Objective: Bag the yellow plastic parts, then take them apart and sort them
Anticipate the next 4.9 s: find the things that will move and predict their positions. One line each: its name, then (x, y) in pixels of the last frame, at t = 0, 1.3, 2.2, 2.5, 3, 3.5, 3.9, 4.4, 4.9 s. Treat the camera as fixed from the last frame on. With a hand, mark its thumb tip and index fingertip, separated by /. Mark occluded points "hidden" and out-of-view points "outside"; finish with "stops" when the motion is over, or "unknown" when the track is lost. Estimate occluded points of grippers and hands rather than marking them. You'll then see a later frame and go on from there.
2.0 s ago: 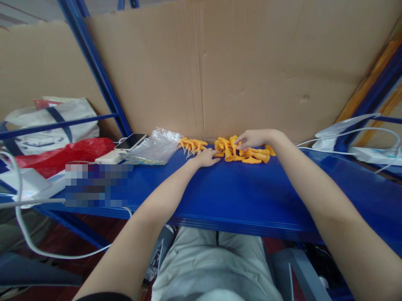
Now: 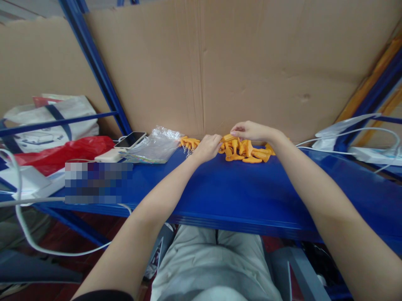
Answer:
yellow plastic corkscrew sleeve: (229, 137) (232, 138) (281, 149) (291, 151) stops
yellow T-handle corkscrew: (221, 140) (224, 141) (211, 144) stops
left hand: (220, 143)/(222, 142) (225, 142)/(223, 146) (214, 143)/(213, 146) (214, 144)/(211, 148) (212, 142)/(212, 144) (207, 146)/(211, 144) (206, 152)/(208, 152) stops
right hand: (227, 133)/(229, 136) (236, 137)/(228, 137) unknown

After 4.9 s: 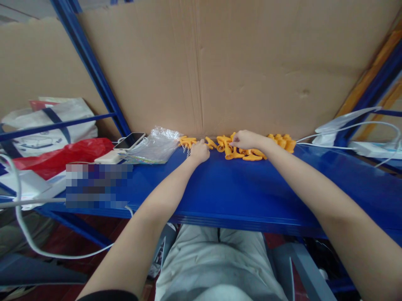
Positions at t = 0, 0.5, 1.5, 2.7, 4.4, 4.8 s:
yellow plastic corkscrew sleeve: (237, 156) (236, 149) (234, 135) (230, 139) (275, 152) (274, 152)
yellow T-handle corkscrew: (228, 154) (229, 155) (222, 132) (224, 139) (211, 138) (212, 139)
left hand: (207, 149)/(207, 150) (209, 150)/(209, 152) (210, 144)/(211, 146) (223, 143)/(224, 146) (210, 138)/(211, 142) (209, 139)/(213, 138)
right hand: (231, 144)/(234, 148) (227, 154)/(231, 153) (237, 138)/(237, 134) (234, 141)/(227, 141) (275, 148)/(277, 145) unknown

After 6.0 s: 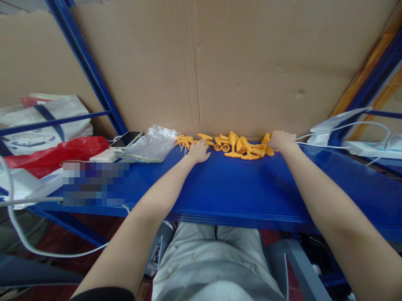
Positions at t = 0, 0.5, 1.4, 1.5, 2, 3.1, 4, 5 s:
yellow plastic corkscrew sleeve: (258, 152) hidden hidden hidden (254, 138) (231, 137) (230, 140) (234, 145)
yellow T-handle corkscrew: (247, 147) (247, 147) (249, 146) (249, 145) (247, 136) (222, 134) (220, 137) (222, 140)
left hand: (209, 153)/(209, 148) (209, 152)/(207, 147) (210, 153)/(212, 145) (210, 152)/(213, 145) (210, 150)/(212, 146) (221, 141)/(225, 135) (218, 143)/(220, 136) (216, 144)/(222, 126)
right hand: (267, 141)/(270, 139) (254, 147)/(249, 148) (254, 148)/(249, 147) (253, 147)/(249, 146) (253, 139)/(251, 138) (229, 142)/(227, 141) (229, 143)/(230, 142) (233, 148)/(231, 144)

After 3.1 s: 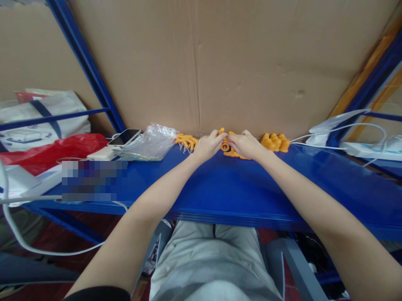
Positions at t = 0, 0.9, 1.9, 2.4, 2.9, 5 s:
yellow plastic corkscrew sleeve: (230, 136) (230, 139) (233, 144) (232, 143) (234, 142) hidden
yellow T-handle corkscrew: (221, 133) (219, 136) (222, 139) (222, 138) (222, 140) (198, 135)
left hand: (221, 141)/(225, 134) (217, 143)/(219, 136) (215, 143)/(221, 125) (214, 136)/(226, 120) (216, 144)/(222, 130) (195, 141)/(202, 137)
right hand: (228, 142)/(227, 140) (228, 143)/(229, 141) (232, 147)/(230, 144) (230, 151)/(228, 156) (237, 145)/(238, 144) unknown

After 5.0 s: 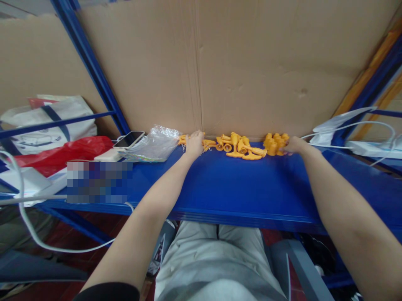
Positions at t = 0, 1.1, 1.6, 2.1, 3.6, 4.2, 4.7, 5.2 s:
yellow plastic corkscrew sleeve: (259, 152) (259, 152) (259, 152) (259, 152) (236, 146) stops
yellow T-handle corkscrew: hidden hidden hidden (247, 146) (228, 146) stops
left hand: (198, 142)/(204, 138) (201, 140)/(204, 143) (198, 142)/(205, 138) (202, 145)/(205, 141) (225, 148)/(227, 149) (222, 147)/(229, 146) (223, 148)/(231, 145) (224, 148)/(232, 145)

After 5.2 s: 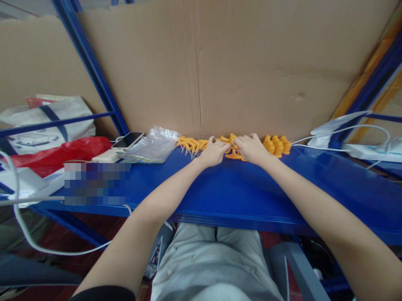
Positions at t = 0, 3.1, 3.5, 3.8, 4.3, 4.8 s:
yellow plastic corkscrew sleeve: (236, 146) hidden (287, 151) stops
yellow T-handle corkscrew: (229, 146) (202, 141) (200, 136) (202, 135) (202, 137) (199, 138)
left hand: (223, 150)/(231, 147) (201, 150)/(209, 151) (204, 145)/(207, 149) (202, 144)/(205, 148) (201, 145)/(205, 148) (198, 147)/(203, 146)

